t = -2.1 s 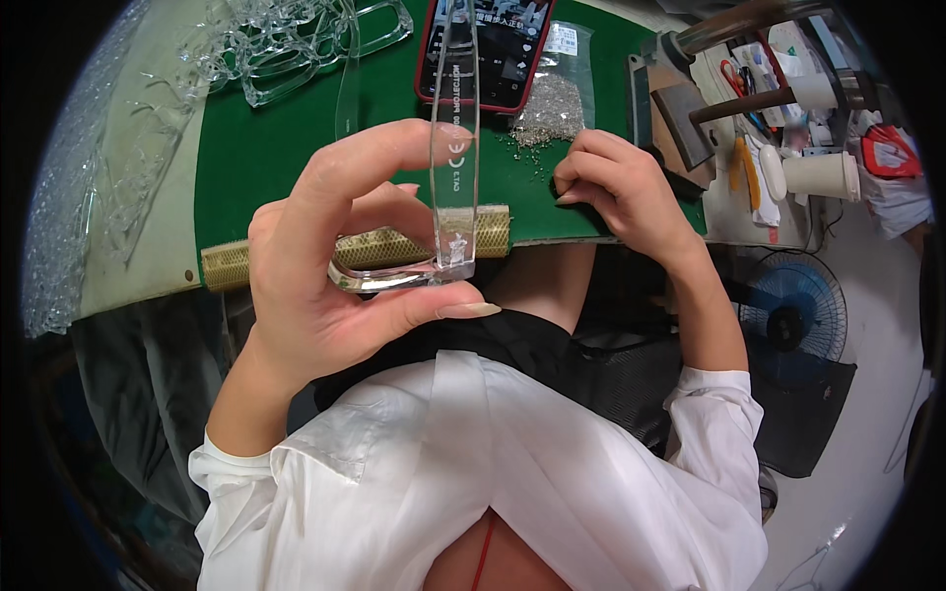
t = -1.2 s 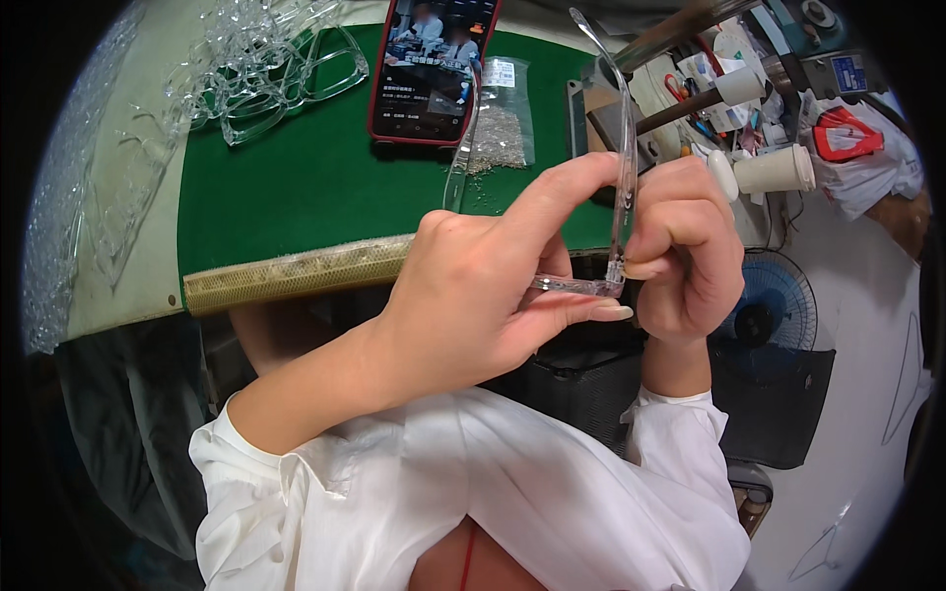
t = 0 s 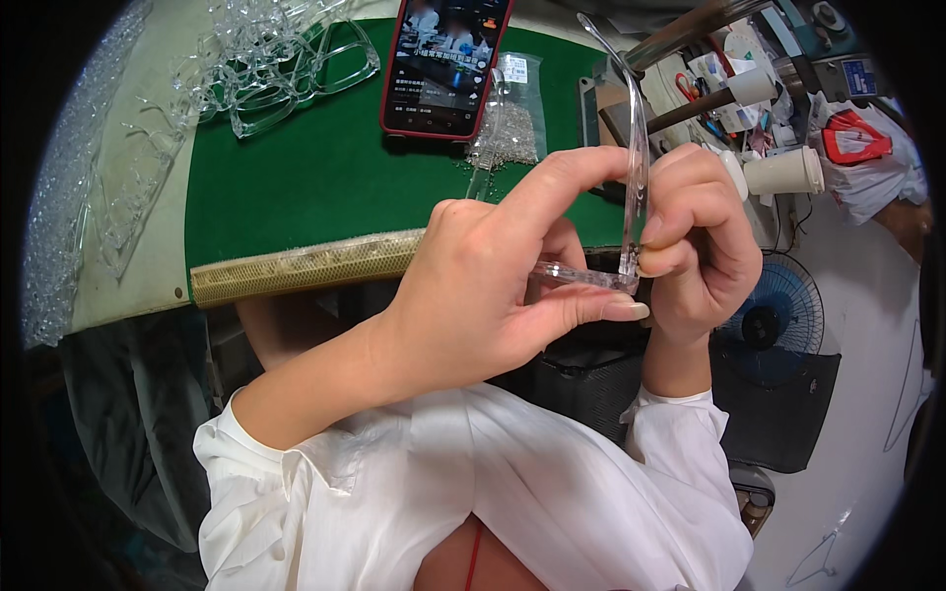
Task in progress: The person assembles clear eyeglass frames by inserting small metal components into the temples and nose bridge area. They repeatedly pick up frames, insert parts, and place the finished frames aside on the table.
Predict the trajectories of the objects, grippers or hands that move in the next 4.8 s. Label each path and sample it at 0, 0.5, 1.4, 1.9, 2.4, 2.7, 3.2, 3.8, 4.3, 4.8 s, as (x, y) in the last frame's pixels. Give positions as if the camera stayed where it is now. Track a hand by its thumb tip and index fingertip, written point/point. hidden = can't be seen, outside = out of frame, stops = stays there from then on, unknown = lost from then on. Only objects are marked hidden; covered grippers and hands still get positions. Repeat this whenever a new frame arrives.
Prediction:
clear eyeglass frame: (603, 276) (604, 272) (611, 271) (657, 188) (735, 99) (735, 88) (744, 84) (313, 155) (201, 232) (241, 223)
left hand: (603, 304)/(603, 165) (613, 309)/(608, 172) (608, 308)/(617, 163) (637, 201)/(657, 105) (704, 138)/(708, 130) (711, 123)/(714, 116) (713, 113)/(718, 108) (184, 179)/(176, 83) (113, 213)/(165, 122) (215, 226)/(239, 75)
right hand: (632, 262)/(645, 224) (629, 272)/(648, 220) (634, 288)/(658, 233) (708, 204)/(669, 157) (759, 115)/(742, 100) (829, 126)/(822, 111) unknown

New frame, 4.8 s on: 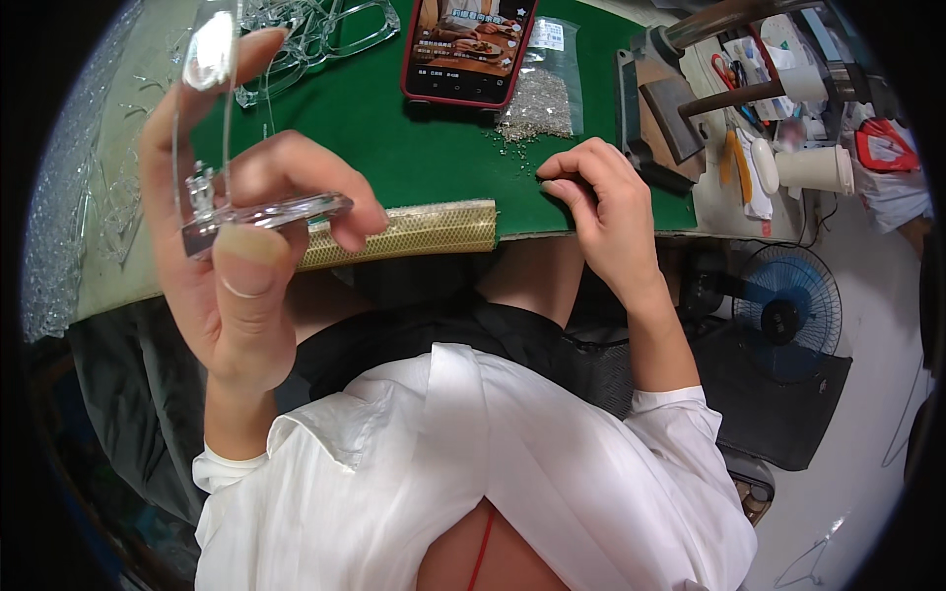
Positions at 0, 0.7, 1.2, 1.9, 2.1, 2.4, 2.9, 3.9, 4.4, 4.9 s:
clear eyeglass frame: (236, 214) (279, 219) (289, 228) (637, 278) (639, 277) (643, 286) (645, 288) (649, 285) (653, 290) (668, 267)
left hand: (191, 239)/(236, 38) (281, 248)/(265, 46) (304, 274)/(286, 57) (659, 336)/(644, 133) (666, 331)/(650, 143) (666, 337)/(647, 155) (677, 340)/(651, 163) (686, 343)/(655, 176) (677, 348)/(659, 195) (703, 331)/(667, 136)
right hand: (553, 184)/(559, 174) (554, 181)/(568, 182) (544, 165)/(557, 163) (665, 254)/(686, 233) (658, 241)/(686, 229) (655, 278)/(682, 232) (658, 282)/(684, 232) (666, 273)/(685, 223) (666, 310)/(686, 228) (673, 246)/(719, 191)

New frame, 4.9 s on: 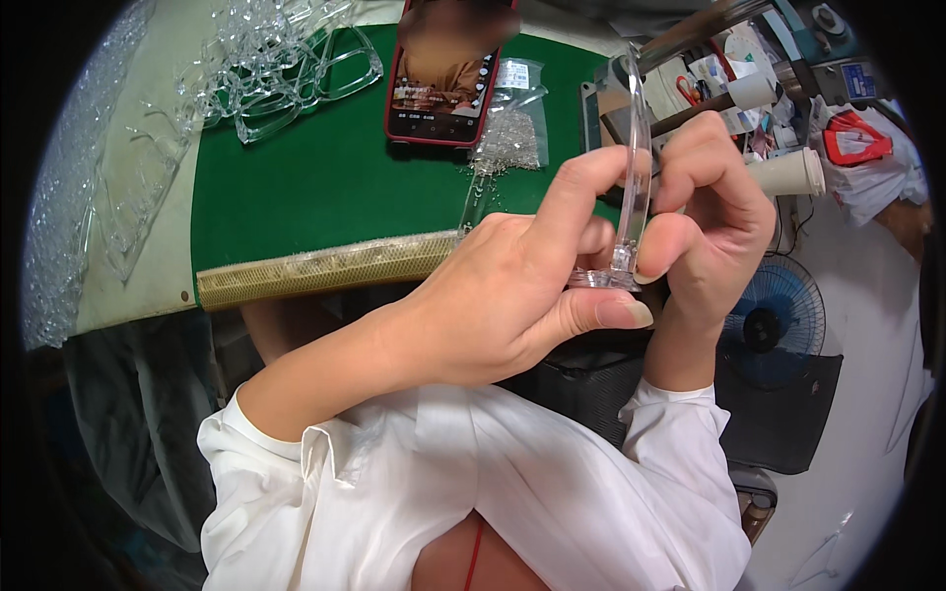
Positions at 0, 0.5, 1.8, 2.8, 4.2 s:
clear eyeglass frame: (615, 272) (690, 169) (704, 87) hidden hidden
clear eyeglass frame: (313, 87) (313, 87) (313, 87) (339, 59) (353, 273)
left hand: (648, 323)/(612, 158) (669, 201)/(662, 158) (682, 129)/(659, 124) (322, 67)/(313, 47) (399, 317)/(346, 119)
right hand: (617, 252)/(660, 200) (713, 182)/(699, 154) unknown

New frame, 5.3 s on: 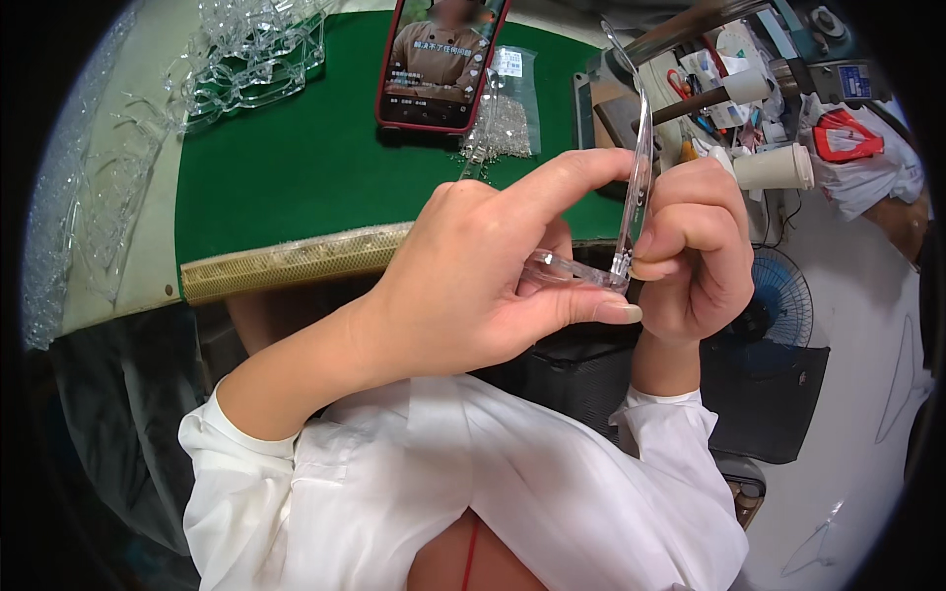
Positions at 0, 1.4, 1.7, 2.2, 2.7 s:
clear eyeglass frame: (594, 275) (603, 269) (603, 264) (659, 176) (677, 172)
left hand: (597, 308)/(617, 163) (611, 313)/(613, 164) (610, 311)/(608, 163) (648, 205)/(662, 85) (682, 204)/(671, 79)
right hand: (620, 263)/(640, 230) (629, 267)/(644, 234) (632, 262)/(646, 226) (663, 202)/(708, 144) (667, 188)/(715, 147)

